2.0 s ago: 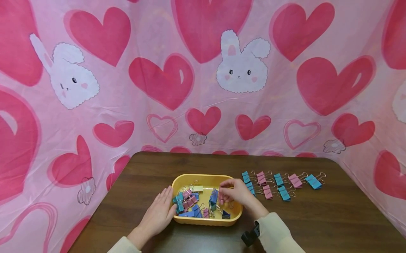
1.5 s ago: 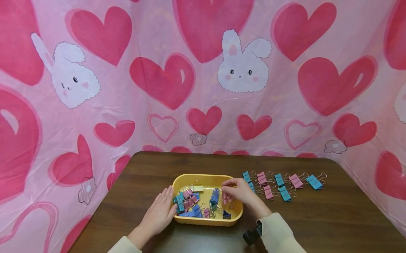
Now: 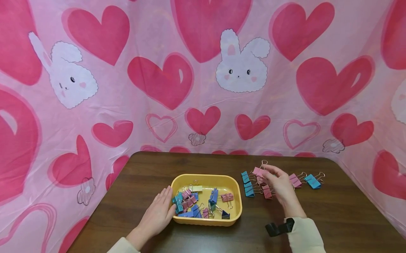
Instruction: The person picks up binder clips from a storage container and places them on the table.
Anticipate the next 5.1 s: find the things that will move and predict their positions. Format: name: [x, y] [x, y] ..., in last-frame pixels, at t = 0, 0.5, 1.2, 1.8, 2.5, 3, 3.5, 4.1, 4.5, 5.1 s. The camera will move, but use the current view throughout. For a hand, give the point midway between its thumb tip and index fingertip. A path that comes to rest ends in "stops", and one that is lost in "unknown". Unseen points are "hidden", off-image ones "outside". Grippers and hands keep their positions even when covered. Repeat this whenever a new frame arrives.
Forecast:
pink binder clip: [259, 172] [279, 176] [302, 185] [300, 194] stops
right hand: [263, 169] [287, 173] [310, 183] [311, 193] [319, 184] [299, 168] [266, 165] [237, 175] [219, 188] [211, 199]

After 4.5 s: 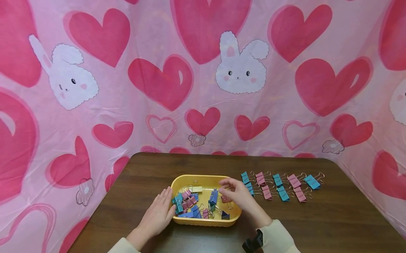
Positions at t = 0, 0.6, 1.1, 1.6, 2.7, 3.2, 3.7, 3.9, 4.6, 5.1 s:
teal binder clip: [212, 207] [212, 207] [212, 207] [211, 205] [212, 190] [220, 185] [233, 178] [242, 174] [283, 169] [306, 174]
right hand: [219, 189] [210, 199] [209, 204] [207, 209] [213, 187] [220, 183] [235, 177] [245, 171] [289, 166] [312, 173]

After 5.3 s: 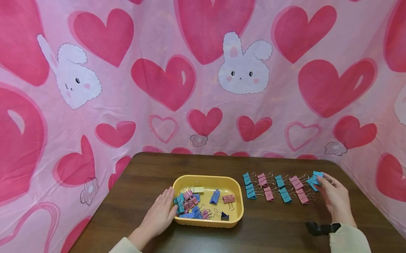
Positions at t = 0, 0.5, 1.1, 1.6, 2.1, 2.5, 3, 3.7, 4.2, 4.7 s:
teal binder clip: [318, 178] [321, 192] [322, 199] stops
right hand: [322, 177] [330, 191] [329, 196] [334, 195] [329, 174] [306, 161] [275, 158] [236, 171] [220, 181] [215, 189]

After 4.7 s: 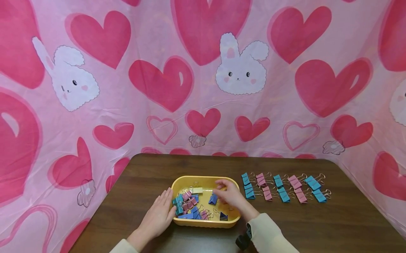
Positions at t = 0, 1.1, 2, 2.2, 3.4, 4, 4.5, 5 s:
blue binder clip: [214, 199] [213, 201] [227, 187] [236, 186] [253, 209] stops
right hand: [213, 189] [212, 196] [234, 179] [245, 179] [260, 203] [263, 197] [257, 185] [236, 190]

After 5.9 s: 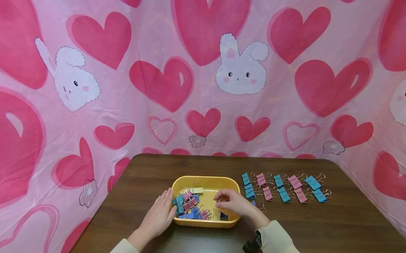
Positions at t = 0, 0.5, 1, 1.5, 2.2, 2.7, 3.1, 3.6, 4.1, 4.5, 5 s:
blue binder clip: [224, 217] [224, 217] [224, 217] [219, 215] [228, 200] [245, 193] [257, 194] [268, 201] [270, 207] stops
right hand: [216, 205] [213, 212] [212, 213] [215, 205] [231, 188] [252, 184] [266, 186] [279, 194] [280, 201] [283, 204] [284, 207]

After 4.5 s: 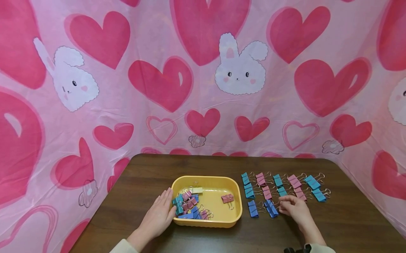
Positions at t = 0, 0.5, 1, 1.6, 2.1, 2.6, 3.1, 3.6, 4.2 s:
right hand: [282, 204] [284, 207] [286, 208] [288, 195] [271, 179] [242, 182] [221, 193] [211, 204] [207, 213]

